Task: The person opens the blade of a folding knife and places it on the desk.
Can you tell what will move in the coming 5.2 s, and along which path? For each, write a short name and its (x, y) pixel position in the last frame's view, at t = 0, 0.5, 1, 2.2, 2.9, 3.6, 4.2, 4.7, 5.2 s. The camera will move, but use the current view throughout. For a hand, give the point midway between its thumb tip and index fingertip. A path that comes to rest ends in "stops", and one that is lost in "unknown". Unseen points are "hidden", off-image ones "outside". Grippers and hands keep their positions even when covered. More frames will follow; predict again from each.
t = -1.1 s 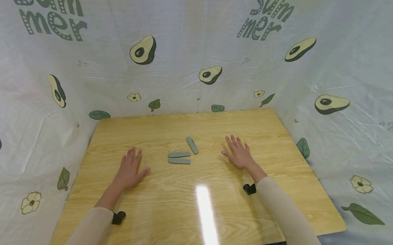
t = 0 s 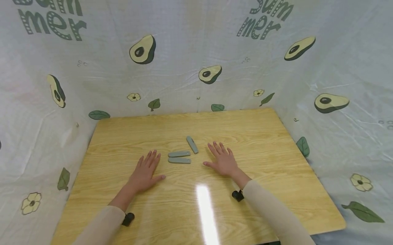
gray-green folding knife: (180, 161) (180, 161) (180, 160) (183, 163) (184, 167) (184, 164) (184, 168) (186, 167) (191, 174)
left hand: (161, 166) (168, 169) (173, 172) (175, 167) (175, 170) (176, 167) (179, 170) (179, 168) (180, 174)
right hand: (207, 154) (197, 161) (191, 168) (192, 166) (193, 168) (192, 164) (185, 166) (186, 162) (186, 161)

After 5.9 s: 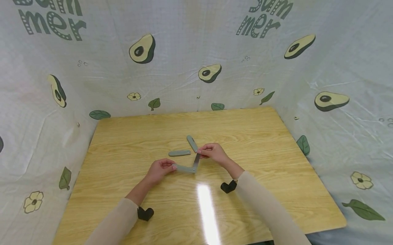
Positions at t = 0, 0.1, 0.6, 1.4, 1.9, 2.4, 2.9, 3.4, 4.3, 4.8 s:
gray-green folding knife: (190, 169) (189, 169) (186, 164) (186, 162) stops
left hand: (176, 168) (175, 168) (170, 164) (168, 164) (168, 162) (168, 160) (169, 160) (168, 160) (164, 151) (167, 152)
right hand: (199, 153) (200, 154) (205, 161) (206, 159) (206, 158) (205, 157) (205, 156) (205, 156) (192, 149) (191, 150)

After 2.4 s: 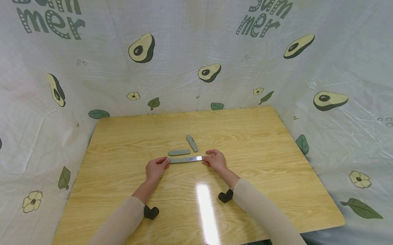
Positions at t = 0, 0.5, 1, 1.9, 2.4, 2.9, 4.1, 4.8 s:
gray-green folding knife: (179, 152) (179, 152) (179, 152) (179, 152) (179, 151) (178, 149) (183, 152) (186, 159)
left hand: (168, 160) (168, 159) (168, 160) (163, 151) (167, 152) (165, 149) (175, 153) (180, 160)
right hand: (205, 157) (205, 156) (204, 156) (191, 148) (190, 149) (190, 147) (190, 152) (188, 157)

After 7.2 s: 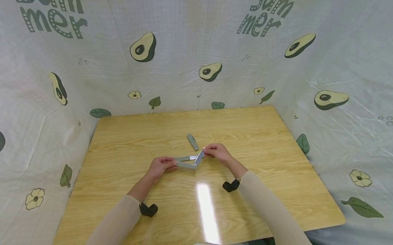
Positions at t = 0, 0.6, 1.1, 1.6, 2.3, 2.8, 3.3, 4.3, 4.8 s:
left hand: (175, 163) (170, 161) (167, 159) (168, 161) (170, 165) (169, 164) (168, 164) (166, 145) (182, 142)
right hand: (204, 152) (207, 158) (205, 162) (205, 159) (206, 159) (207, 158) (206, 159) (207, 138) (199, 137)

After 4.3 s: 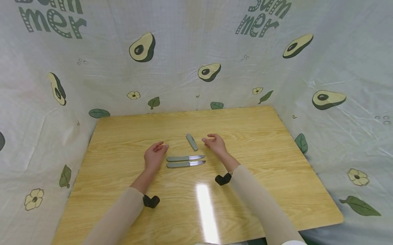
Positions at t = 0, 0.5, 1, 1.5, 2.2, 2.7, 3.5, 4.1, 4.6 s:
gray-green folding knife: (192, 142) (192, 142) (191, 142) (190, 143) (186, 142) (183, 145) (183, 147) (184, 151) (185, 156)
left hand: (165, 145) (181, 142) (188, 142) (189, 144) (183, 141) (179, 141) (177, 145) (180, 152) (179, 157)
right hand: (206, 138) (198, 137) (196, 138) (194, 141) (190, 141) (186, 143) (189, 145) (188, 151) (186, 155)

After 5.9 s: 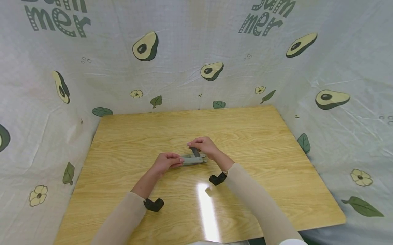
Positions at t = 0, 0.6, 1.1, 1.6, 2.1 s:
gray-green folding knife: (193, 159) (187, 154) (188, 152) (187, 148) (187, 147)
left hand: (182, 160) (172, 156) (170, 155) (168, 148) (169, 146)
right hand: (189, 145) (204, 148) (204, 151) (205, 145) (205, 144)

